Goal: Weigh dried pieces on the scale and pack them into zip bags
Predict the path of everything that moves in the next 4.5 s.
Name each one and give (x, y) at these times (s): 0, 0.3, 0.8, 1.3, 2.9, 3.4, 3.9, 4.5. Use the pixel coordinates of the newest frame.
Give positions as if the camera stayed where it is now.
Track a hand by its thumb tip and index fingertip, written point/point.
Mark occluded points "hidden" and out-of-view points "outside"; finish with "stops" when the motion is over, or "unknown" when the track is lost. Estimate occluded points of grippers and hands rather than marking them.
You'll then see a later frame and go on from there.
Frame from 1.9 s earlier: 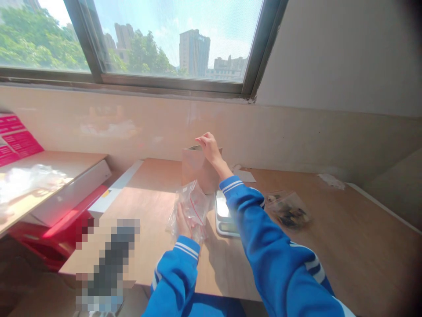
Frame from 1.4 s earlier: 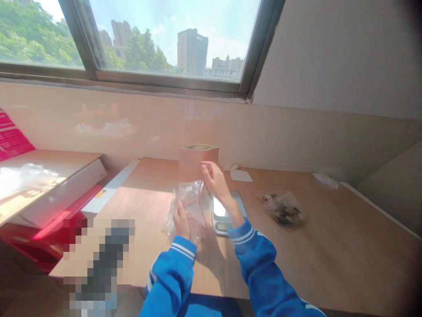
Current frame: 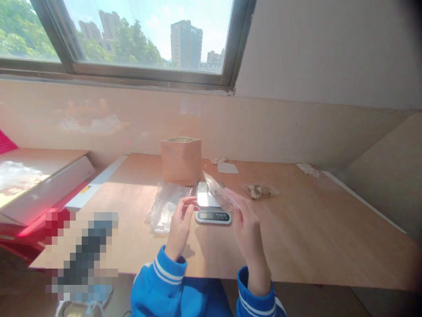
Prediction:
clear zip bag with red seal: (222, 195) (189, 216) (185, 210) (190, 212) (195, 203) (181, 199) (177, 203) (176, 203)
left hand: (191, 204)/(194, 200) (191, 206)/(190, 212) (192, 214)/(202, 222) unknown
right hand: (235, 205)/(225, 191) (197, 242)/(188, 223) (196, 225)/(193, 226) (202, 221)/(197, 228) (213, 196)/(216, 195) (177, 188)/(174, 193) (176, 191)/(177, 192) (181, 173)/(187, 168)

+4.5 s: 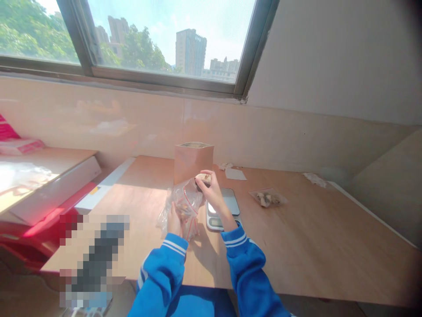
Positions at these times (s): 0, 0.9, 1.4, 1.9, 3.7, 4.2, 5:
clear zip bag with red seal: (187, 208) (187, 205) (182, 205) (183, 209) (198, 206) (182, 213) (193, 220)
clear zip bag with red seal: (268, 200) (268, 200) (268, 200) (268, 200) (268, 200) (269, 200) (251, 245)
right hand: (197, 178)/(202, 173) (193, 145)/(191, 149) (184, 209)/(188, 211) (181, 215)/(180, 214) (206, 184)/(203, 187) (254, 200)/(259, 193) (262, 224)/(256, 219)

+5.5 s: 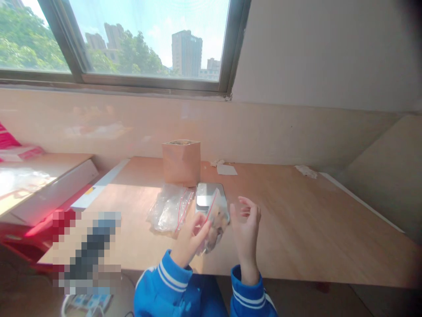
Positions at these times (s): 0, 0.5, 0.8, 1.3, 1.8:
clear zip bag with red seal: (213, 223) (194, 215) (191, 212) (194, 214) (203, 219)
left hand: (211, 222)/(208, 231) (210, 226)/(210, 219) (198, 213)/(200, 221) (202, 216)/(201, 231) (195, 217)/(193, 231)
right hand: (232, 205)/(236, 200) (206, 212)/(204, 214) (200, 214)/(196, 218) (202, 218)/(200, 225) (219, 212)/(222, 218)

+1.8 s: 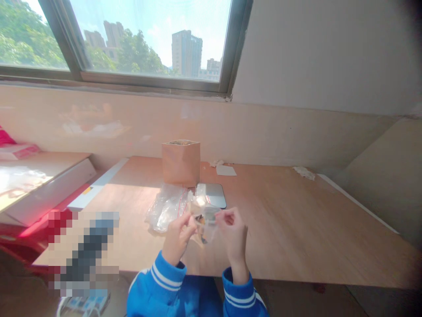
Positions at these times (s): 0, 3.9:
clear zip bag with red seal: (203, 221) (168, 202)
left hand: (195, 218)/(192, 232) (163, 199)/(166, 201)
right hand: (218, 213)/(221, 219) (192, 153)/(195, 150)

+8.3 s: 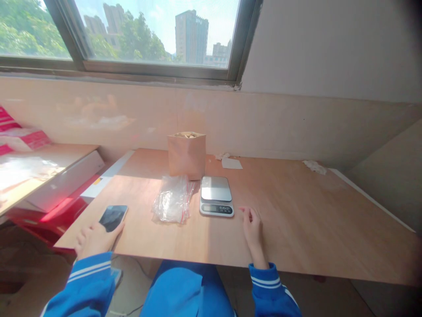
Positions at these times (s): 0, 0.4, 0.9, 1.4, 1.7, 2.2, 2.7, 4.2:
handful of tan dried slices: hidden hidden hidden hidden hidden hidden (191, 144) (216, 186)
left hand: (120, 220)/(100, 226) (121, 222)/(98, 226) (122, 230)/(99, 232) (158, 217)/(153, 204) (171, 205)/(172, 197) (186, 133)/(188, 132) (191, 144)/(186, 147) (192, 138)/(193, 133)

